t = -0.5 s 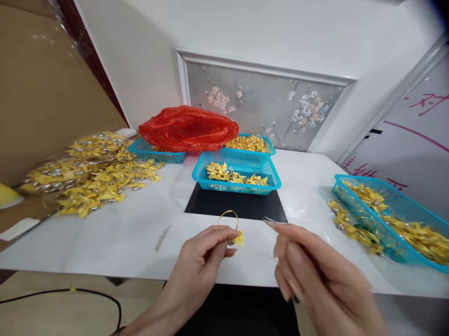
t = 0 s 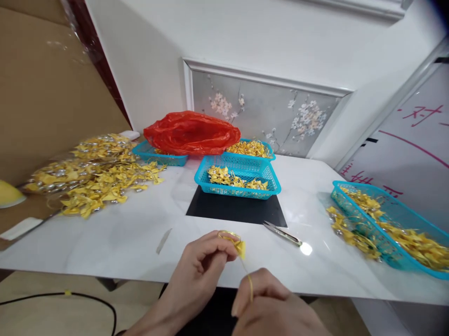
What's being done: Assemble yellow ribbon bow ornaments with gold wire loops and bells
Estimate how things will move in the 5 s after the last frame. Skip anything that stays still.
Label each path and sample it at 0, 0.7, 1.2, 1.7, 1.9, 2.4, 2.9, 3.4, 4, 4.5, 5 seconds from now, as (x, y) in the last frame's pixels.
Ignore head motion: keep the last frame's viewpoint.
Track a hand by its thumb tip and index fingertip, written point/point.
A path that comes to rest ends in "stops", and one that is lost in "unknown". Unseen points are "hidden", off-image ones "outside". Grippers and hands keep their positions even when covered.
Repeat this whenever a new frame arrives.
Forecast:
yellow bow ornament with gold loop and bell: (236, 245) (233, 245) (231, 248) (231, 248) (233, 246) (233, 250) (236, 245) (234, 253) (234, 253) (237, 242) (227, 235)
needle with yellow thread: hidden (237, 255) (236, 256) (234, 266) (232, 266) (234, 267) (235, 264) (240, 264) hidden hidden hidden
left hand: (230, 250)/(240, 264) (239, 249)/(242, 267) (227, 242)/(226, 264) (227, 244)/(229, 265) (228, 249)/(231, 264) (227, 245)/(224, 269) (231, 253)/(236, 263) (226, 245)/(231, 257) (234, 247)/(236, 265) (231, 254)/(250, 263) (220, 234)/(226, 241)

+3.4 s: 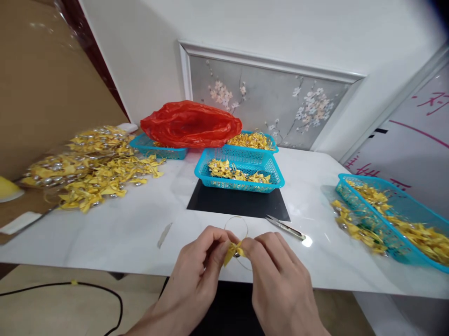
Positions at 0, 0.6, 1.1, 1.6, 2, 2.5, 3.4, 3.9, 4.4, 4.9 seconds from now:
yellow bow ornament with gold loop and bell: (235, 249) (235, 249) (238, 237) (227, 230) (218, 223) (231, 229) (232, 233) (236, 237) (233, 240) (236, 231)
needle with yellow thread: (241, 260) hidden hidden hidden (271, 250) (268, 273) (242, 244) (238, 245) (241, 246) (245, 245)
left hand: (227, 240)/(232, 252) (235, 242)/(238, 260) (232, 250)/(252, 259) (220, 229)/(226, 237) (216, 220)/(218, 226) (228, 225)/(231, 234) (227, 226)/(231, 236) (230, 235)/(236, 246) (227, 230)/(230, 244) (230, 237)/(240, 244)
right hand: (254, 249)/(238, 250) (246, 251)/(232, 249) (246, 250)/(234, 246) (225, 264)/(220, 244) (275, 254)/(267, 261) (261, 271)/(267, 289) (252, 248)/(244, 254) (248, 248)/(239, 240) (250, 245)/(237, 245) (245, 245)/(235, 240)

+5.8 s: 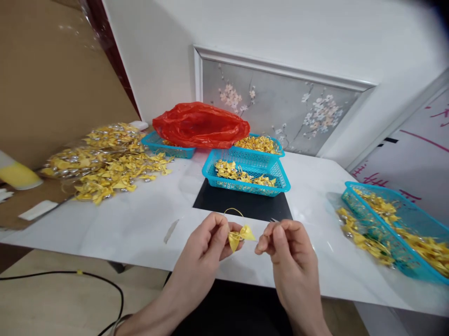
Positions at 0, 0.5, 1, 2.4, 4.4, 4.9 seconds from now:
yellow bow ornament with gold loop and bell: (239, 235) (243, 236) (242, 240) (240, 241) (255, 245) (249, 236)
needle with yellow thread: (260, 243) hidden hidden (254, 231) (330, 255) (252, 271)
left hand: (230, 222)/(229, 240) (233, 222)/(234, 236) (240, 223)/(240, 241) (242, 243)/(239, 252) (251, 240)/(258, 247) (249, 226)/(246, 232)
right hand: (280, 226)/(275, 232) (282, 227)/(283, 225) (251, 232)/(256, 247) (276, 241)/(253, 232) (337, 283)/(320, 262) (276, 266)/(256, 271)

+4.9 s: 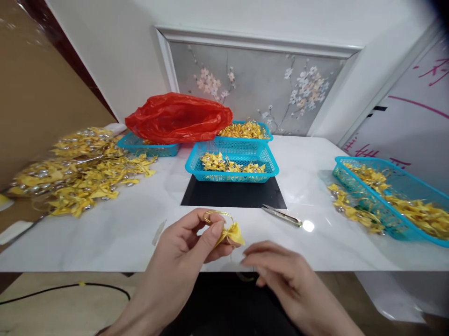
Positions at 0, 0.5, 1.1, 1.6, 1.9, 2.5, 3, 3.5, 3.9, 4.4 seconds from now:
yellow bow ornament with gold loop and bell: (228, 232) (228, 223) (228, 226) (230, 228) (232, 231) (231, 236) (233, 235) (233, 235) (233, 236) (215, 221)
metal thread snips: (283, 216) (276, 218) (246, 241) (242, 239) (242, 241) (242, 244) (244, 243) (244, 243) (244, 243) (272, 213)
needle with yellow thread: (239, 264) (225, 252) (227, 257) (228, 260) (228, 261) hidden hidden hidden hidden (218, 263)
left hand: (227, 221)/(225, 229) (223, 214)/(223, 216) (224, 218)/(224, 218) (225, 219)/(227, 221) (227, 221)/(230, 224) (227, 221)/(229, 227) (229, 222)/(232, 227) (225, 224)/(229, 228) (227, 226)/(231, 230) (215, 214)/(215, 217)
right hand: (263, 256)/(245, 263) (283, 222)/(277, 221) (255, 239)/(254, 268) (252, 236)/(256, 267) (249, 236)/(261, 267) (250, 241)/(242, 259) (250, 237)/(261, 266) (250, 238)/(257, 266) (249, 237)/(249, 263) (275, 217)/(270, 216)

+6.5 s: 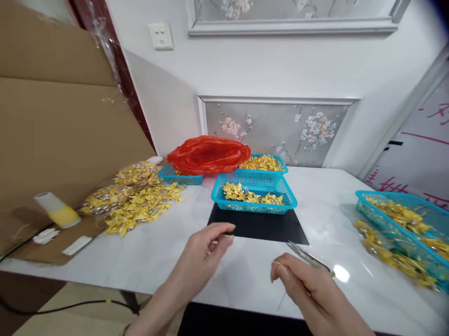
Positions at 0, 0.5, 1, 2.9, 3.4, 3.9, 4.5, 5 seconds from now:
needle with yellow thread: (279, 266) hidden hidden (288, 276) (312, 261) (313, 255) (343, 280) (352, 282)
left hand: (227, 235)/(234, 229) (98, 244)/(88, 244) (133, 239)/(140, 228) (249, 280)/(229, 286) (252, 289)/(236, 285) (258, 285)/(243, 276) (235, 174)/(234, 169) (231, 180)/(230, 174)

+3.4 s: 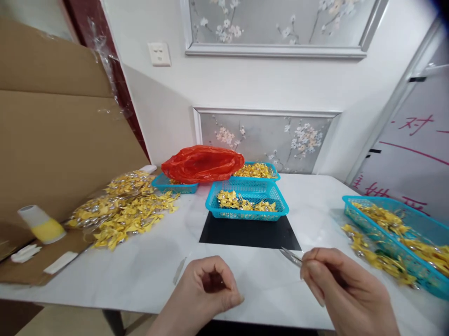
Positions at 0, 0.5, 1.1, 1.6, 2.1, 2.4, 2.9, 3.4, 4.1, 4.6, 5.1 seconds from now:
yellow bow ornament with gold loop and bell: hidden hidden hidden hidden (229, 182) (234, 185) (250, 219) (263, 236) (265, 241) (265, 250) (270, 253)
needle with yellow thread: (303, 266) (304, 261) (332, 284) (342, 285) (323, 278) (311, 261) (294, 238) (276, 222) (283, 237) stops
left hand: (247, 298)/(232, 295) (253, 294)/(239, 286) (230, 183)/(229, 177) (227, 188)/(226, 182) (232, 178)/(231, 173) (239, 179)/(239, 176) (262, 215)/(252, 219) (272, 224)/(266, 229) (267, 246)/(259, 235) (274, 260)/(255, 232) (270, 260)/(258, 231)
right hand: (306, 262)/(302, 269) (308, 254)/(302, 262) (332, 268)/(325, 290) (339, 277)/(327, 294) (322, 266)/(308, 261) (304, 258)/(294, 261) (297, 240)/(288, 235) (272, 226)/(273, 237) (277, 247)/(273, 246) (282, 253)/(283, 265) (281, 249)/(283, 264)

